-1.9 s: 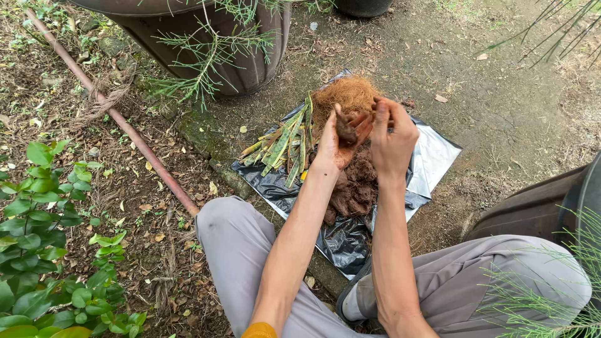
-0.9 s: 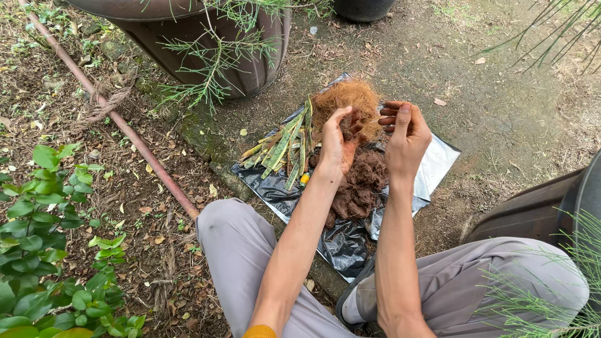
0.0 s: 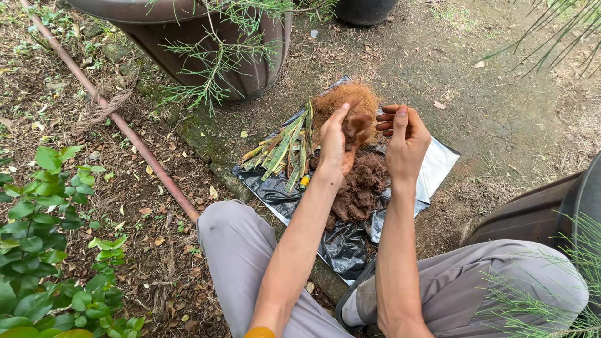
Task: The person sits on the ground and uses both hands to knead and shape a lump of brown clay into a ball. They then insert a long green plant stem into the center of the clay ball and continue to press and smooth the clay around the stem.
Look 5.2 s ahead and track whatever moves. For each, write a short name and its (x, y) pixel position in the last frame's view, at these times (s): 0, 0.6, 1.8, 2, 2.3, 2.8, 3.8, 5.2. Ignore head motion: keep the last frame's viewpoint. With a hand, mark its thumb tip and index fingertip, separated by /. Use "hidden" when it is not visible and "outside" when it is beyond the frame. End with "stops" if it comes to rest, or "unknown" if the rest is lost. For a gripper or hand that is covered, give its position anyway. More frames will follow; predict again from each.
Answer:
small brown clay ball: (354, 127) (346, 139) (345, 132) (344, 139) (345, 131) (352, 126) (411, 136) (391, 138)
left hand: (344, 105)/(357, 104) (321, 102)/(336, 128) (316, 100)/(344, 119) (328, 100)/(336, 129) (340, 99)/(349, 97) (326, 99)/(353, 111) (352, 100)/(379, 113) (337, 97)/(385, 107)
right hand: (401, 107)/(385, 110) (406, 107)/(385, 110) (412, 108)/(387, 110) (412, 108)/(387, 110) (414, 108)/(387, 111) (398, 111)/(386, 108) (437, 113)/(408, 131) (375, 120)/(377, 112)

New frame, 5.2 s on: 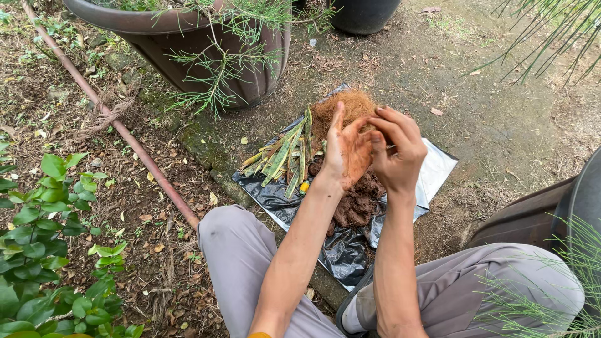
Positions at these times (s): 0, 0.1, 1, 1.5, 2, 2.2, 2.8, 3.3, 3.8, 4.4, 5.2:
small brown clay ball: (390, 143) (403, 140) (401, 142) (352, 139) (346, 138) (351, 143) (352, 138) (349, 145) (388, 146) (425, 150) (365, 143)
left hand: (336, 102)/(383, 112) (343, 102)/(391, 118) (360, 110)/(388, 125) (335, 110)/(349, 125) (326, 101)/(349, 115) (316, 112)/(349, 124) (357, 118)/(354, 108) (337, 105)/(344, 129) (345, 103)/(396, 115) (327, 103)/(361, 109) (348, 114)/(370, 130)
right hand: (373, 125)/(376, 118) (387, 122)/(391, 119) (435, 128)/(396, 131) (411, 129)/(378, 125) (445, 138)/(391, 133) (447, 140)/(393, 134) (455, 147)/(396, 136) (455, 143)/(396, 135) (392, 134)/(388, 121) (460, 121)/(442, 138) (385, 124)/(370, 118)

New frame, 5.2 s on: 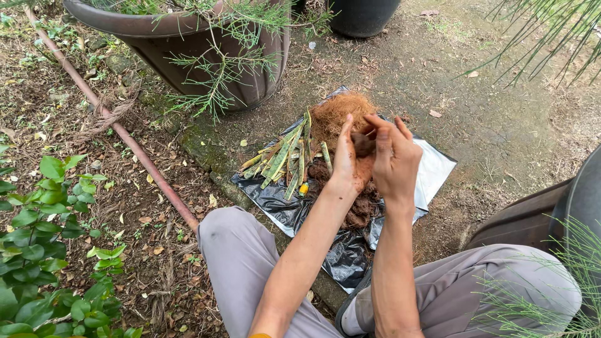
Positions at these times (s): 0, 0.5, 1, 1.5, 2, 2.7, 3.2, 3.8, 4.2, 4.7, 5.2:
small brown clay ball: (363, 145) (352, 140) (345, 146) (400, 146) (420, 158) (343, 142) (398, 142) (420, 154) (358, 140) (350, 143) (349, 144)
left hand: (347, 116)/(368, 131) (342, 107)/(352, 118) (326, 108)/(334, 136) (345, 106)/(391, 116) (357, 108)/(376, 123) (321, 117)/(342, 133) (339, 103)/(392, 115) (337, 105)/(370, 120) (333, 111)/(366, 115) (352, 119)/(352, 108) (343, 123)/(353, 104)
right hand: (383, 125)/(368, 120) (433, 133)/(391, 130) (435, 133)/(389, 133) (387, 128)/(388, 123) (456, 127)/(420, 150) (391, 128)/(374, 125) (383, 128)/(386, 122) (457, 128)/(417, 144) (385, 130)/(364, 120) (441, 139)/(389, 135) (444, 140)/(392, 136)

